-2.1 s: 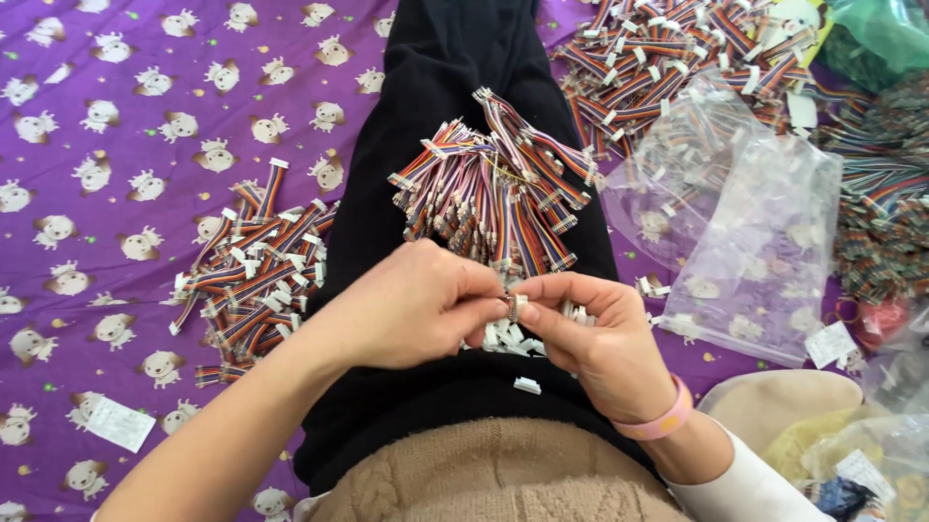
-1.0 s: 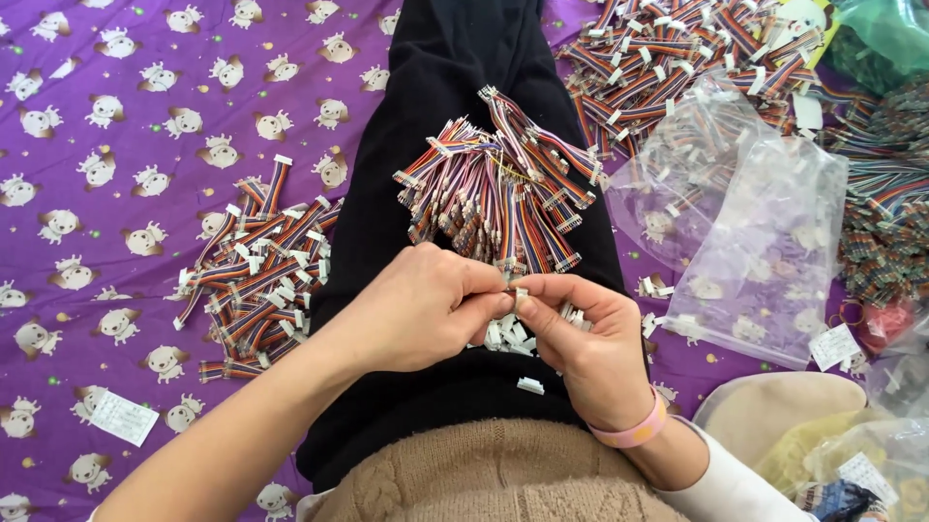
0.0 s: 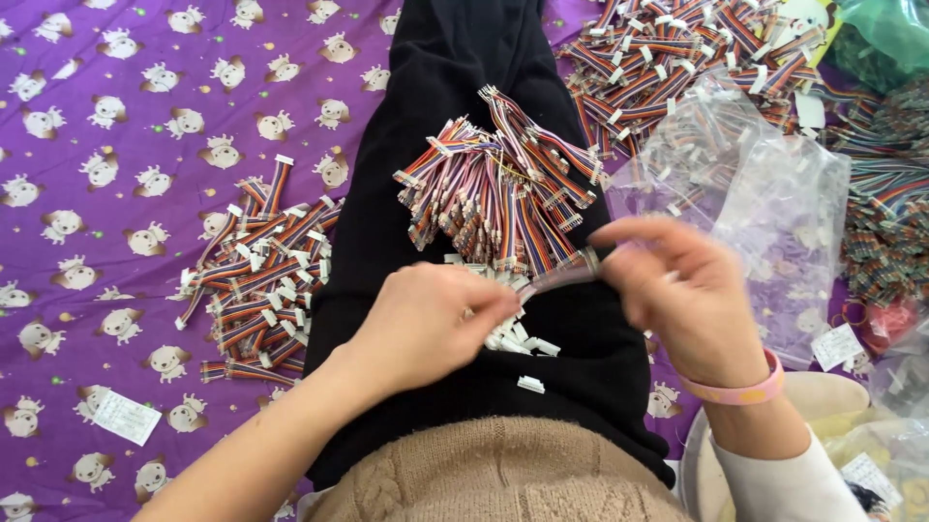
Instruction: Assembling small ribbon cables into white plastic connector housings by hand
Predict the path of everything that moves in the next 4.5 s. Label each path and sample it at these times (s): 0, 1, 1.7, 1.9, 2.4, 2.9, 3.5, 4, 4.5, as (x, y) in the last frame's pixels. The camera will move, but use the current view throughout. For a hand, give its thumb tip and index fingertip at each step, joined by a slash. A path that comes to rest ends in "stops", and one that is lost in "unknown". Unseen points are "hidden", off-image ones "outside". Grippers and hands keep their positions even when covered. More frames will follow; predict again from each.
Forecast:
rainbow ribbon cable: (555, 278) (492, 266) (494, 320) (493, 295) (484, 332) (482, 334) (461, 326) (471, 316) (497, 313)
white connector housing: hidden hidden hidden hidden hidden (527, 321) (528, 304) (526, 302) (523, 311)
handful of white connector housings: hidden hidden hidden (575, 320) (570, 347) (581, 347) (596, 348) (589, 325) (578, 311)
left hand: (505, 311)/(504, 316) (496, 257)/(527, 260) (528, 309)/(535, 319) (509, 293)/(525, 286) (508, 329)/(526, 336) (505, 335)/(518, 343) (494, 322)/(506, 338) (493, 320)/(507, 334) (490, 324)/(502, 340)
right hand: (618, 253)/(603, 227) (513, 330)/(497, 342) (547, 276)/(536, 277) (554, 257)/(525, 253) (531, 285)/(513, 279) (527, 321)/(498, 305) (542, 310)/(528, 293) (541, 305)/(524, 285) (531, 313)/(523, 298)

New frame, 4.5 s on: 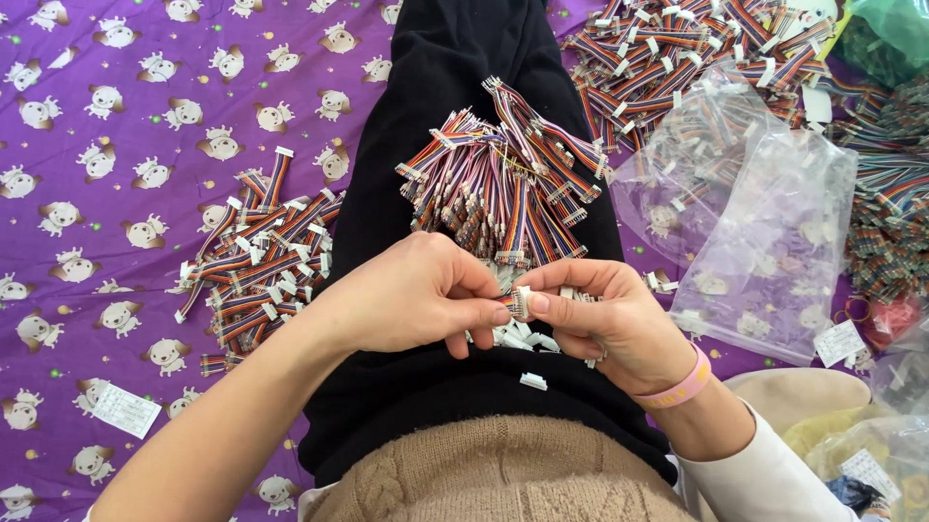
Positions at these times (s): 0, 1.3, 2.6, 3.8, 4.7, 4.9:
rainbow ribbon cable: (496, 304) (504, 285) (244, 382) stops
rainbow ribbon cable: hidden hidden (514, 242) (495, 291) (489, 318) (485, 316)
white connector housing: (524, 302) (521, 286) (288, 376) (288, 376) hidden hidden
handful of white connector housings: (581, 302) (572, 300) (577, 321) (590, 310) (590, 354) (589, 307)
left hand: (491, 316)/(503, 331) (497, 290)/(473, 326) (527, 282)/(551, 271) (508, 294)/(524, 287) (514, 322)/(526, 334) (502, 329)/(514, 336)
right hand: (533, 304)/(524, 289) (522, 290)/(519, 280) (525, 312)/(527, 321) (592, 258)/(550, 249) (543, 305)/(524, 297) (546, 310)/(528, 294)

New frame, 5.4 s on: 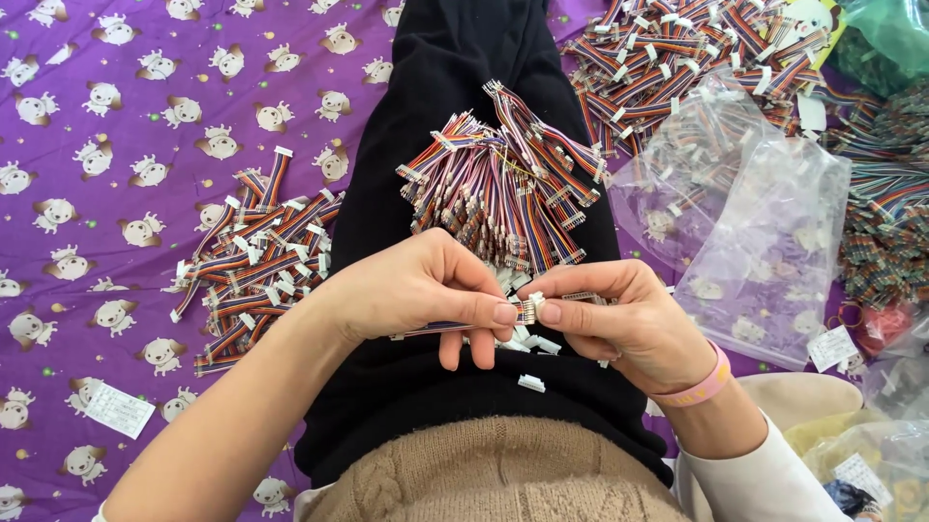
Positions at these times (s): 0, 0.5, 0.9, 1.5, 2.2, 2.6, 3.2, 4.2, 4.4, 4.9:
rainbow ribbon cable: (462, 323) (485, 306) (491, 307) (512, 298) (508, 302) (516, 293) (521, 281) hidden hidden hidden
rainbow ribbon cable: hidden hidden hidden hidden hidden hidden hidden (539, 267) (533, 261) (509, 266)
white connector housing: (536, 306) (534, 297) (530, 303) (532, 294) (540, 298) (538, 291) (539, 284) hidden hidden hidden
handful of white connector housings: (592, 302) (591, 294) (585, 296) (587, 297) (595, 299) (593, 297) hidden (594, 346) (588, 331) hidden
left hand: (503, 322)/(507, 339) (504, 314)/(509, 329) (497, 319)/(508, 331) (493, 311)/(494, 331) (510, 296)/(517, 314) (508, 298)/(503, 333) (515, 286)/(497, 310) (529, 288)/(535, 293) (538, 297)/(559, 282) (509, 251)/(540, 251)
right hand: (551, 315)/(536, 296) (553, 303)/(535, 281) (543, 308)/(532, 284) (541, 306)/(538, 286) (545, 302)/(540, 283) (538, 301)/(538, 282) (538, 289)/(536, 270) (570, 298)/(536, 321) (544, 317)/(530, 334) (525, 327)/(507, 327)

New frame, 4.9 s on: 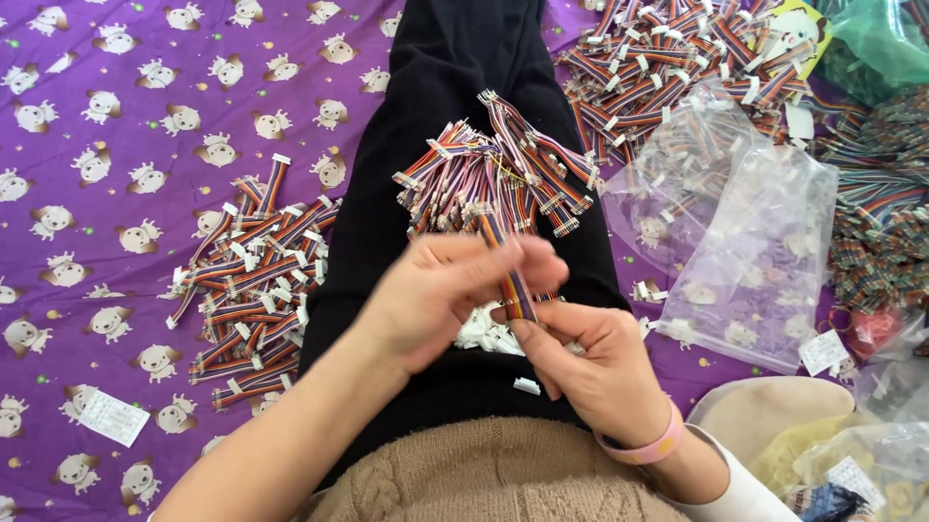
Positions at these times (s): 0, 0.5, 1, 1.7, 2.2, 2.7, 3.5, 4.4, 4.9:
rainbow ribbon cable: (508, 273) (513, 330) (510, 343) (503, 311) (495, 316) (499, 329) (465, 328) (506, 310) (519, 291)
white connector housing: hidden hidden hidden hidden hidden (535, 314) (535, 305) (535, 304) (538, 292)
handful of white connector housings: hidden hidden hidden (588, 357) (564, 343) (580, 351) (590, 347) (588, 305) (594, 304)
left hand: (509, 258)/(539, 259) (542, 312)/(565, 311) (542, 316)/(545, 338) (523, 304)/(540, 312) (516, 301)/(535, 312) (515, 334)/(526, 347) (505, 323)/(505, 342) (499, 314)/(508, 338) (513, 306)/(517, 328)
right hand: (524, 333)/(505, 334) (568, 287)/(554, 285) (560, 282)/(537, 280) (568, 271)/(536, 278) (544, 301)/(513, 268) (540, 315)/(514, 289) (552, 314)/(539, 287) (539, 310)/(535, 292) (538, 306)/(537, 288)

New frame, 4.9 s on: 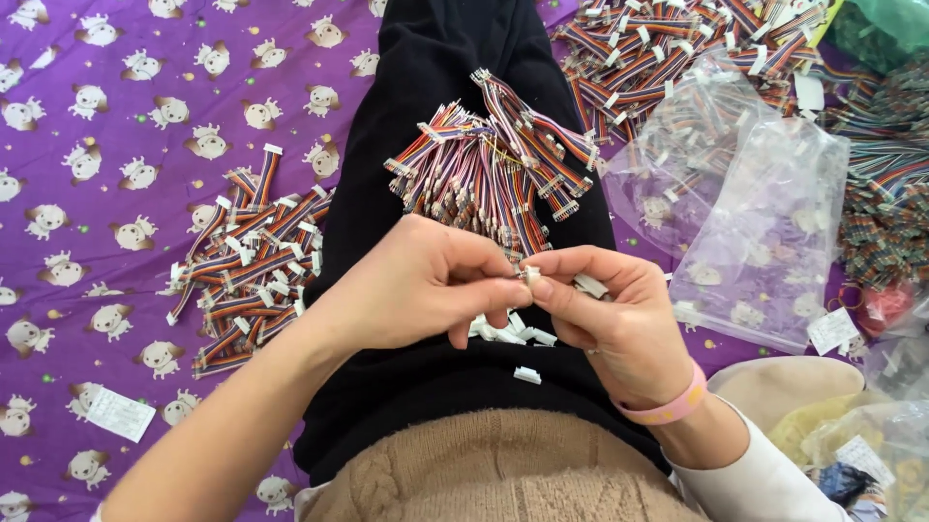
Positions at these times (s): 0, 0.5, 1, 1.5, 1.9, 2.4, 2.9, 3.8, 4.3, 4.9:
rainbow ribbon cable: (511, 276) (511, 288) (491, 302) (504, 296) (511, 294) (513, 287) (516, 270) hidden hidden hidden
rainbow ribbon cable: hidden hidden hidden hidden hidden hidden hidden (537, 253) (513, 277) (481, 294)
white connector housing: (531, 276) (540, 280) (541, 292) (533, 287) (539, 290) (530, 286) (532, 274) hidden hidden hidden
handful of white connector housings: (589, 286) (600, 307) (599, 308) (589, 299) (594, 298) (584, 294) (583, 295) (592, 341) (576, 337) (558, 302)
left hand: (503, 291)/(508, 313) (501, 287)/(524, 303) (497, 278)/(494, 303) (511, 284)/(502, 303) (504, 292)/(508, 317) (504, 290)/(496, 324) (510, 281)/(504, 287) (542, 291)/(557, 274) (515, 250)/(548, 250) (501, 278)/(511, 285)
right hand: (532, 290)/(531, 272) (545, 286)/(536, 266) (550, 295)/(538, 274) (539, 292)/(533, 272) (540, 293)/(537, 276) (531, 296)/(530, 279) (541, 288)/(531, 267) (574, 300)/(545, 313) (538, 335)/(510, 331) (557, 281)/(522, 252)

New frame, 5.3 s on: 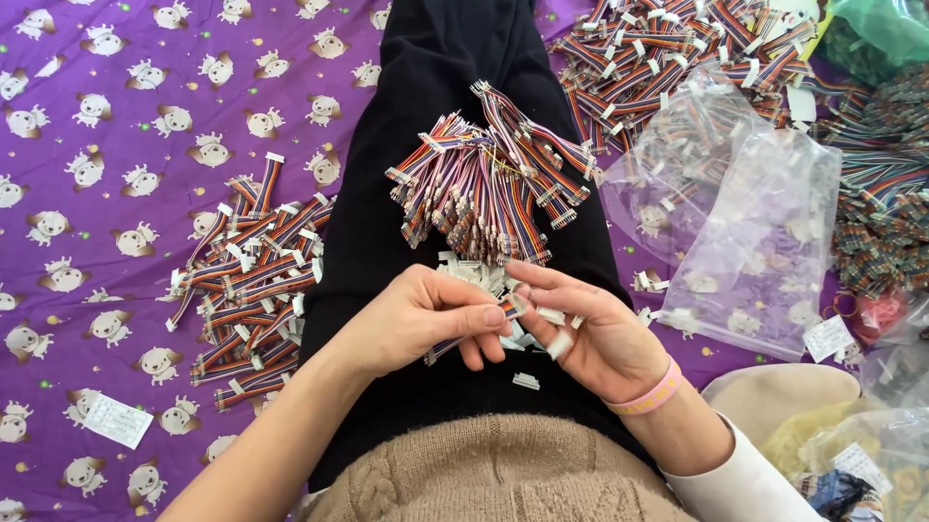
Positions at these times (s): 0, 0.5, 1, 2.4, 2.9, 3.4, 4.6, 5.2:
rainbow ribbon cable: (473, 332) (477, 341) (486, 333) (499, 318) (504, 313) (493, 315) hidden hidden
rainbow ribbon cable: hidden hidden hidden hidden hidden hidden (529, 232) (525, 252)
handful of white connector housings: (555, 328) (537, 314) (542, 356) (569, 317) (571, 321) (557, 324) hidden hidden
left hand: (499, 317)/(509, 327) (502, 330)/(514, 338) (499, 333)/(511, 341) (492, 331)/(499, 350) (488, 321)/(481, 346) (479, 316)/(484, 340) (349, 243)/(354, 223) (519, 294)/(534, 278)
right hand: (544, 297)/(521, 273) (528, 302)/(507, 281) (520, 328)/(500, 309) (527, 327)/(522, 306) (518, 321)/(520, 303) (508, 328)/(508, 311) (548, 264)/(553, 262) (534, 319)/(523, 335)

